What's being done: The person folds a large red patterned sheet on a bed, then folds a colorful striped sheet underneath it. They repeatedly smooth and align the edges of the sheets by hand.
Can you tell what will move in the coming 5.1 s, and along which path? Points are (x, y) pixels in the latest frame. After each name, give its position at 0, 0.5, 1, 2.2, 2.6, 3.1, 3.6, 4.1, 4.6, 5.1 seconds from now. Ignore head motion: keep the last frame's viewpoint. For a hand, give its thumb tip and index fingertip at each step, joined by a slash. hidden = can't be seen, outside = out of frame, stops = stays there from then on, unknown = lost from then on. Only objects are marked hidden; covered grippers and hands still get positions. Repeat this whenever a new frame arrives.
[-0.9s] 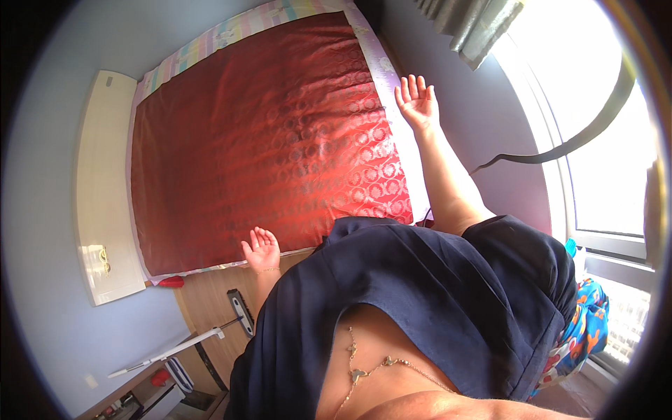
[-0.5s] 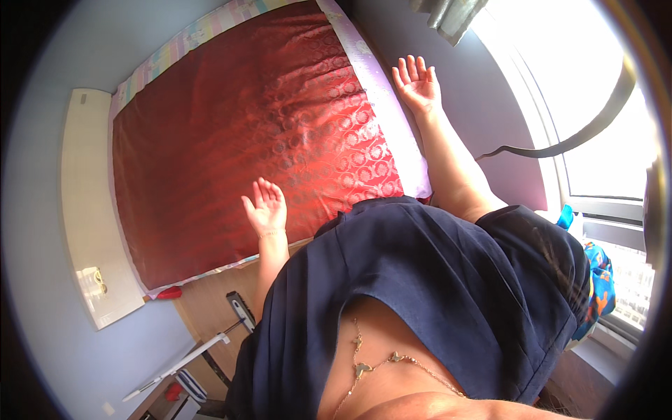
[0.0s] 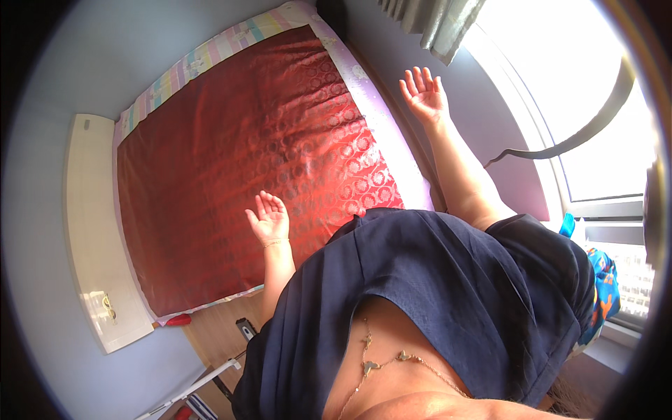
red patterned sheet: (250, 168) (250, 168) (250, 168) (269, 163) (268, 141) (267, 141) (261, 149) (252, 161) stops
left hand: (245, 209)/(257, 195) (254, 160)/(271, 153) (280, 147)/(292, 144) (301, 113)/(296, 99) (302, 122)/(297, 108) (304, 125)/(300, 114) (306, 122)/(303, 112) (301, 119)/(296, 105) (317, 102)/(312, 97) (270, 231)/(270, 226)
right hand: (437, 77)/(424, 70) (387, 91)/(374, 87) (322, 140)/(322, 134) (333, 131)/(331, 121) (310, 68)/(310, 62) (297, 47)/(300, 38) (297, 39)/(299, 32) (307, 104)/(307, 95) (303, 133)/(300, 131) (297, 225)/(295, 219)

